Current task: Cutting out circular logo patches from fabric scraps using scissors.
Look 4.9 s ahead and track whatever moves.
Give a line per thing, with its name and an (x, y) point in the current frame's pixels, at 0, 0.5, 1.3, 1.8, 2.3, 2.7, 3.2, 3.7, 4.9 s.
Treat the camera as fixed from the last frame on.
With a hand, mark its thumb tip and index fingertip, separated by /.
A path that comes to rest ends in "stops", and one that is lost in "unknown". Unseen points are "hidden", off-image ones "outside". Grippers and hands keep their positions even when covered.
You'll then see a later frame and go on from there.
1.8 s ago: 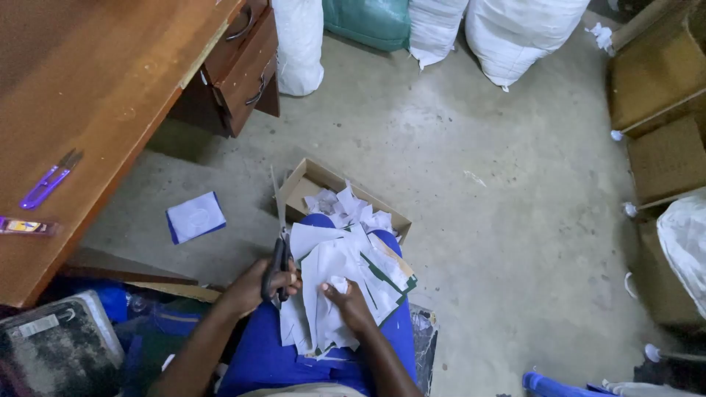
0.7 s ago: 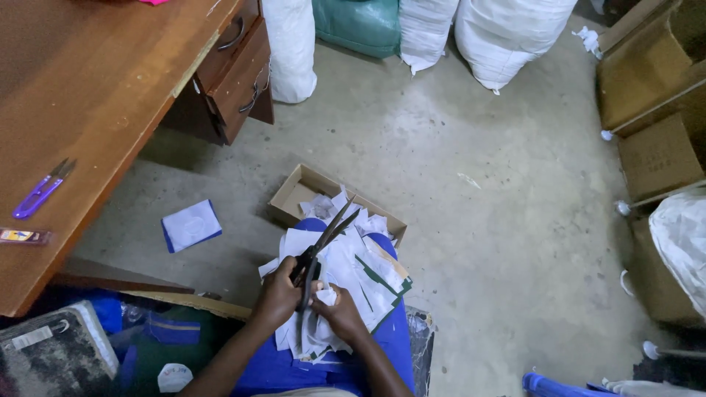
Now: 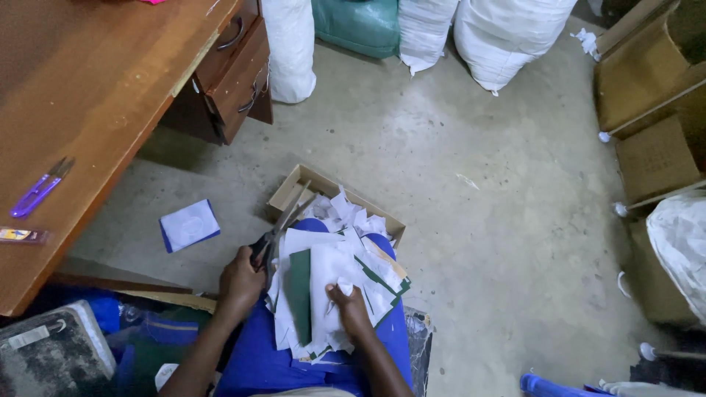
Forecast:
large black-handled scissors: (274, 236) (276, 272) (293, 248) (286, 358) (288, 357) (301, 337) (308, 328) (312, 321) (269, 302)
green fabric piece with white backing and logo: (322, 289) (326, 271) (328, 280) (330, 272) (339, 271) (334, 272) (330, 273) (327, 276) (314, 290)
crumpled wad of white backing scraps: (344, 288) (347, 272) (339, 288) (346, 303) (350, 297) (352, 273) (348, 275) (347, 279) hidden
left hand: (264, 265)/(257, 263) (294, 302)/(297, 299) (306, 273)/(311, 275) (257, 394)/(254, 396) outside (301, 365)/(297, 380) (312, 358)/(310, 372) (318, 345)/(319, 359) (242, 328)/(240, 334)
right hand: (328, 285)/(329, 292) (330, 270)/(330, 272) (324, 294)/(319, 283) (334, 278)/(331, 287) (344, 277)/(346, 276) (339, 279)/(337, 284) (335, 281)/(331, 282) (332, 286)/(332, 285) (342, 263)/(331, 265)

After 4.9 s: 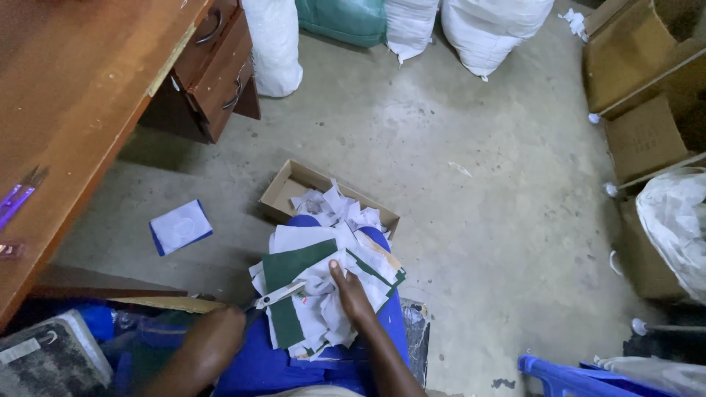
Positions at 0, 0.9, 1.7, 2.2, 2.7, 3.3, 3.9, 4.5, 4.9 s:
large black-handled scissors: (260, 303) (266, 325) (280, 325) (255, 343) (276, 356) (298, 329) (299, 321) (270, 343) (282, 355)
green fabric piece with white backing and logo: (304, 289) (289, 301) (296, 305) (297, 317) (312, 315) (319, 302) (317, 301) (314, 314) (323, 311)
crumpled wad of white backing scraps: hidden (307, 278) (313, 298) (326, 289) (339, 283) (337, 278) (337, 284) stops
left hand: (234, 331)/(233, 337) (254, 360)/(264, 377) (271, 360)/(284, 372) (241, 376)/(230, 384) (257, 393)/outside (290, 360)/(296, 377) (291, 352)/(301, 368) (259, 376)/(245, 388) (258, 391)/outside
right hand: (331, 260)/(322, 262) (298, 282)/(309, 269) (306, 303)/(309, 292) (317, 289)/(328, 279) (328, 282)/(336, 275) (324, 277)/(337, 270) (323, 283)/(325, 281) (330, 278)/(324, 288) (330, 290)/(331, 289)

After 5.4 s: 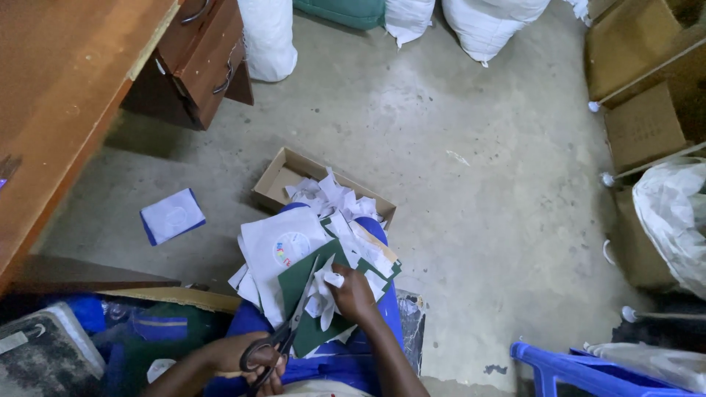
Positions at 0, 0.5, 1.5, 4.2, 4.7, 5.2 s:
large black-handled scissors: (290, 329) (293, 328) (290, 314) (273, 322) (293, 267) (270, 232)
green fabric piece with white backing and logo: (318, 300) (314, 304) (313, 309) hidden hidden (121, 375)
green fabric piece with white backing and logo: (286, 249) (286, 249) (286, 249) (286, 249) (286, 249) (331, 267)
crumpled wad of white backing scraps: (333, 280) (332, 313) hidden (337, 248) hidden hidden
left hand: (284, 356)/(282, 370) (281, 359)/(277, 375) (281, 346)/(272, 362) (250, 364)/(236, 325) (286, 303)/(275, 284) (274, 275)/(265, 270)
right hand: (324, 278)/(320, 277) (325, 305)/(328, 309) (311, 334)/(314, 340) (337, 269)/(339, 233) (390, 260)/(385, 253) (325, 301)/(324, 283)

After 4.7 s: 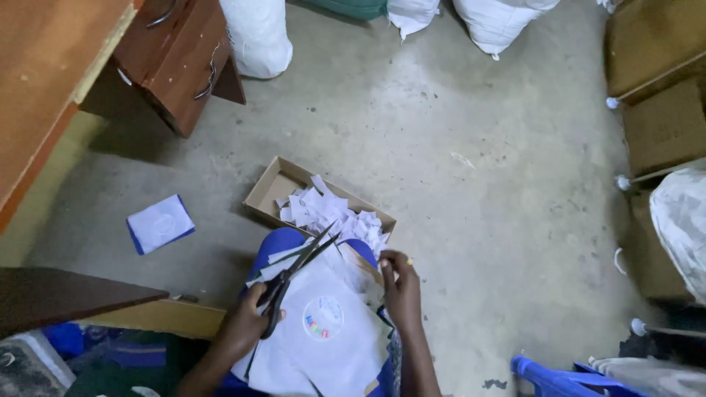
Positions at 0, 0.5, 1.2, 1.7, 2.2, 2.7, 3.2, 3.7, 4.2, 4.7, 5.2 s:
large black-handled scissors: (289, 273) (266, 241) (290, 267) (271, 326) (267, 342) (295, 318) (299, 294) (259, 317) (268, 339) (277, 316) (278, 311)
green fabric piece with white backing and logo: (322, 322) (326, 272) (333, 283) (326, 259) (324, 256) (324, 258) (315, 261) (308, 283) (310, 285) (300, 290) (300, 292)
left hand: (283, 309)/(272, 292) (270, 281)/(262, 277) (299, 310)/(293, 307) (257, 375)/(263, 381) (257, 381)/(254, 383) (299, 348)/(299, 359) (304, 316)/(315, 326) (256, 341)/(250, 353) (260, 369)/(260, 377) (270, 344)/(283, 357) (270, 336)/(280, 355)
right hand: (382, 263)/(377, 257) (320, 307)/(319, 290) (329, 291)/(337, 300) (311, 261)/(308, 272) (324, 255)/(322, 261) (325, 253)/(324, 262) (311, 269)/(317, 278) (329, 283)/(314, 274) (321, 259)/(328, 273) (301, 262)/(306, 273) (301, 266)/(307, 277)

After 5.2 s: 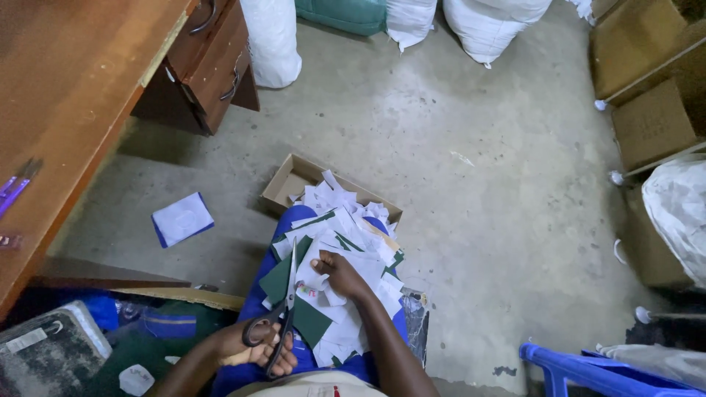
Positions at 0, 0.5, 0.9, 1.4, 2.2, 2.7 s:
large black-handled scissors: (288, 304) (292, 314) (312, 300) (318, 302) (304, 306) (299, 325)
green fabric piece with white backing and logo: (310, 289) (318, 290) (327, 280) (333, 280) (335, 279) (339, 291)
left hand: (281, 329)/(290, 348) (286, 344)/(296, 356) (312, 336)/(331, 337) (320, 338)/(336, 338) (297, 339)/(299, 353) (291, 350)/(292, 364)
right hand: (312, 260)/(317, 271) (315, 282)/(325, 292) (327, 275)/(321, 272) (332, 269)/(342, 280) (340, 279)/(340, 281) (326, 265)/(331, 276)

